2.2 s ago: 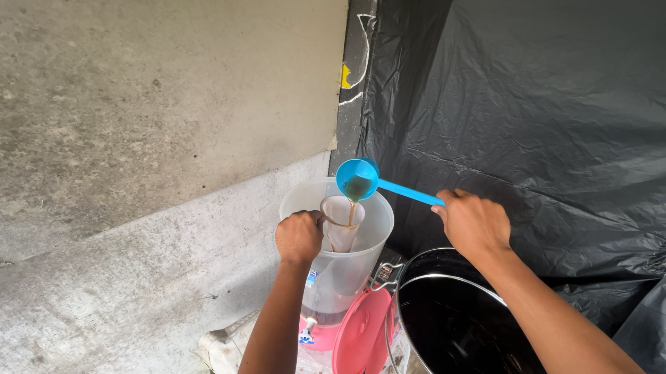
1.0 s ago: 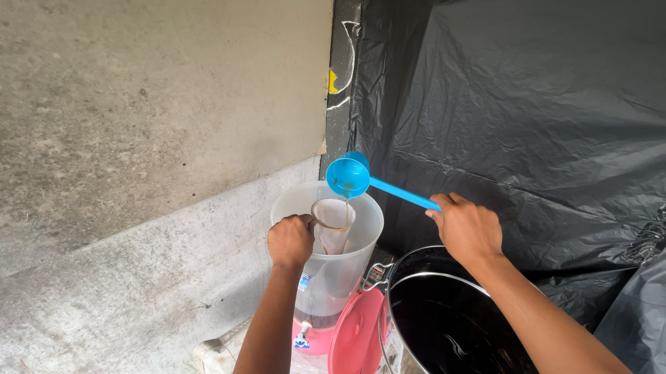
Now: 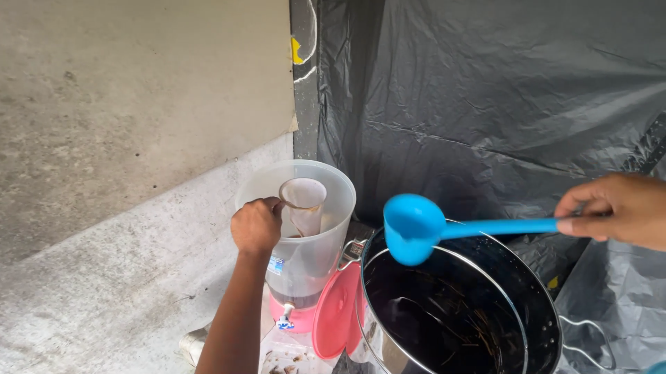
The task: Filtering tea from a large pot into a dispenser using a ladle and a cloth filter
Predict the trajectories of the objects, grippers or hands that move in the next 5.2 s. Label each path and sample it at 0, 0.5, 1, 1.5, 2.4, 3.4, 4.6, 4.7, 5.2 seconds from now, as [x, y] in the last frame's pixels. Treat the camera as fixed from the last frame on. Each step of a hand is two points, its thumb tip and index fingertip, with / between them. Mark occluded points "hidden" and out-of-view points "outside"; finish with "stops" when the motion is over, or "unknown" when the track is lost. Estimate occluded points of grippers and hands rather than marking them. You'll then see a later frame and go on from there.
blue plastic ladle: [440, 230] [459, 301] [456, 297] [442, 290] [441, 300] [452, 261] [424, 187] [422, 182] [349, 153]
right hand: [553, 225]/[556, 229] [515, 279]/[525, 277] [485, 272]/[486, 277] [473, 271]/[468, 284] [481, 281]/[493, 266] [536, 243]/[575, 250] unknown

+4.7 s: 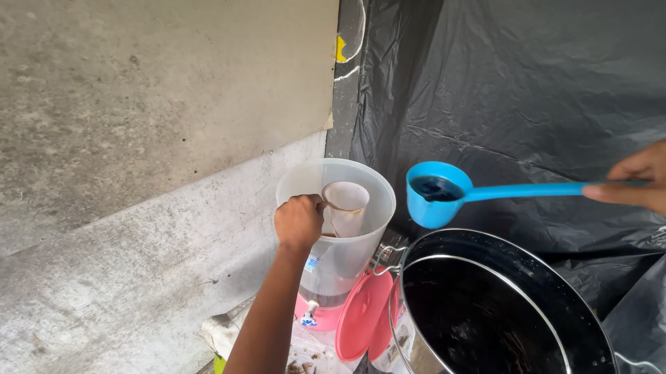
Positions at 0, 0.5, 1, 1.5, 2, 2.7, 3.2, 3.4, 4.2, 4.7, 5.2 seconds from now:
blue plastic ladle: [467, 194] [399, 158] [388, 164] [385, 166] [382, 166] [385, 160] [384, 158] [381, 157] [378, 153] [385, 161] [445, 203]
right hand: [587, 190]/[604, 201] [463, 161]/[484, 161] [450, 174]/[465, 167] [445, 178]/[463, 180] [444, 183]/[457, 178] [451, 185]/[464, 179] [451, 184]/[465, 176] [450, 183]/[463, 176] [450, 185]/[465, 178] [452, 196]/[462, 191] [549, 218]/[563, 233]

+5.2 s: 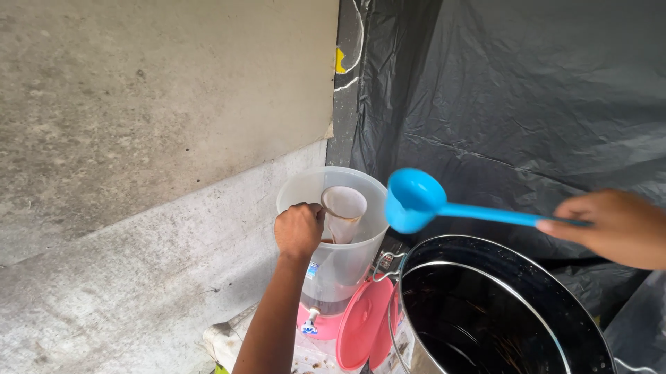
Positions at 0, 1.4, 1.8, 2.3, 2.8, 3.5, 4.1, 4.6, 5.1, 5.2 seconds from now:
blue plastic ladle: [437, 208] [483, 330] [473, 325] [469, 321] [488, 287] [482, 248] [437, 209] [397, 165] [383, 166] [381, 167]
right hand: [539, 222]/[554, 237] [529, 309]/[542, 312] [517, 311]/[521, 309] [534, 301]/[564, 301] [572, 268]/[609, 286] [602, 242]/[613, 250] [536, 209]/[556, 200] [462, 172]/[490, 162] [441, 179]/[463, 163] [439, 180]/[462, 163]

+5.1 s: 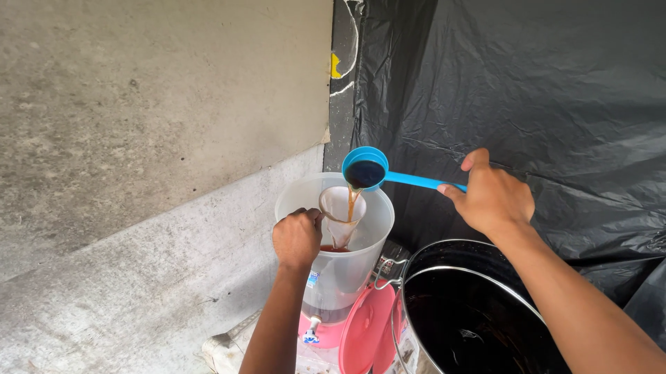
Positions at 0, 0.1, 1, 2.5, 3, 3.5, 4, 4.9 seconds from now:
blue plastic ladle: [386, 176] [385, 176] [375, 173] [369, 175] [369, 174] [397, 165] [482, 221] [444, 195]
left hand: [319, 220]/[316, 223] [319, 219]/[316, 223] [318, 218]/[316, 226] [318, 219]/[316, 223] [318, 219]/[316, 225] [319, 216]/[316, 220] [320, 211]/[319, 214] [304, 216]/[314, 211]
right hand: [446, 189]/[469, 171] [444, 189]/[467, 172] [433, 195]/[455, 173] [432, 203]/[453, 181] [437, 211]/[460, 188] [466, 210]/[478, 209] [604, 256]/[621, 266] [539, 254]/[541, 249]

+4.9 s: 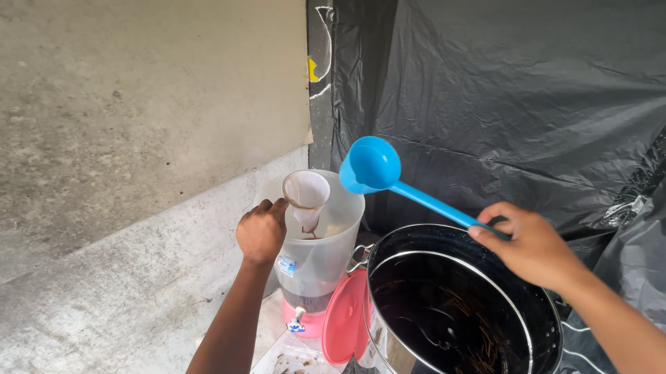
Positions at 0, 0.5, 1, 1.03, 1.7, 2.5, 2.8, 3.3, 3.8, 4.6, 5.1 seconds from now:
blue plastic ladle: [392, 183] [375, 190] [354, 192] [354, 190] [342, 194] [327, 207] [304, 213] [296, 217] [297, 221] [306, 210] [296, 215]
white cloth filter with handle: [306, 199] [291, 189] [289, 191] [289, 190] [297, 172] [281, 194] [263, 195] stops
left hand: [273, 211]/[283, 206] [264, 199]/[267, 199] [263, 202]/[264, 203] [262, 201]/[264, 203] [271, 184]/[275, 183] [259, 205]/[262, 204] [244, 208]/[247, 207] stops
right hand: [474, 230]/[478, 227] [440, 226]/[446, 225] [412, 222]/[417, 227] [414, 222]/[421, 231] [393, 220]/[401, 235] [376, 220]/[375, 232] [351, 221]/[352, 232] [341, 222]/[344, 227] [334, 223]/[342, 226] [351, 214]/[353, 218] [340, 213]/[347, 216]

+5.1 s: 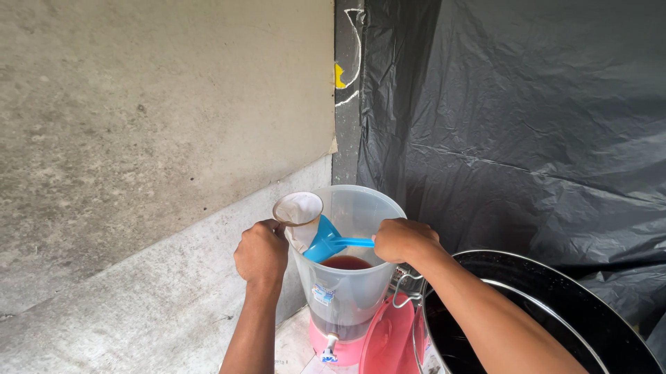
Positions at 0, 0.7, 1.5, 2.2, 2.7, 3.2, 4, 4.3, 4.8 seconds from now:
blue plastic ladle: [336, 241] [340, 242] [381, 211] [333, 234] [338, 246] [354, 239] [363, 209] [364, 212] [350, 238]
white cloth filter with handle: [299, 219] [306, 217] [309, 199] [297, 215] [297, 216] [295, 216] [301, 201] [300, 201] [295, 207]
left hand: [277, 232]/[280, 232] [285, 229]/[287, 229] [287, 213]/[289, 211] [275, 228]/[278, 228] [276, 229]/[280, 233] [274, 230]/[276, 229] [278, 222]/[279, 218] stops
right hand: [387, 240]/[391, 242] [386, 246]/[389, 247] [444, 219]/[442, 230] [381, 234]/[386, 240] [386, 252]/[390, 248] [397, 236]/[398, 238] [418, 222]/[422, 228] [422, 233]/[422, 237] [402, 245]/[403, 249]

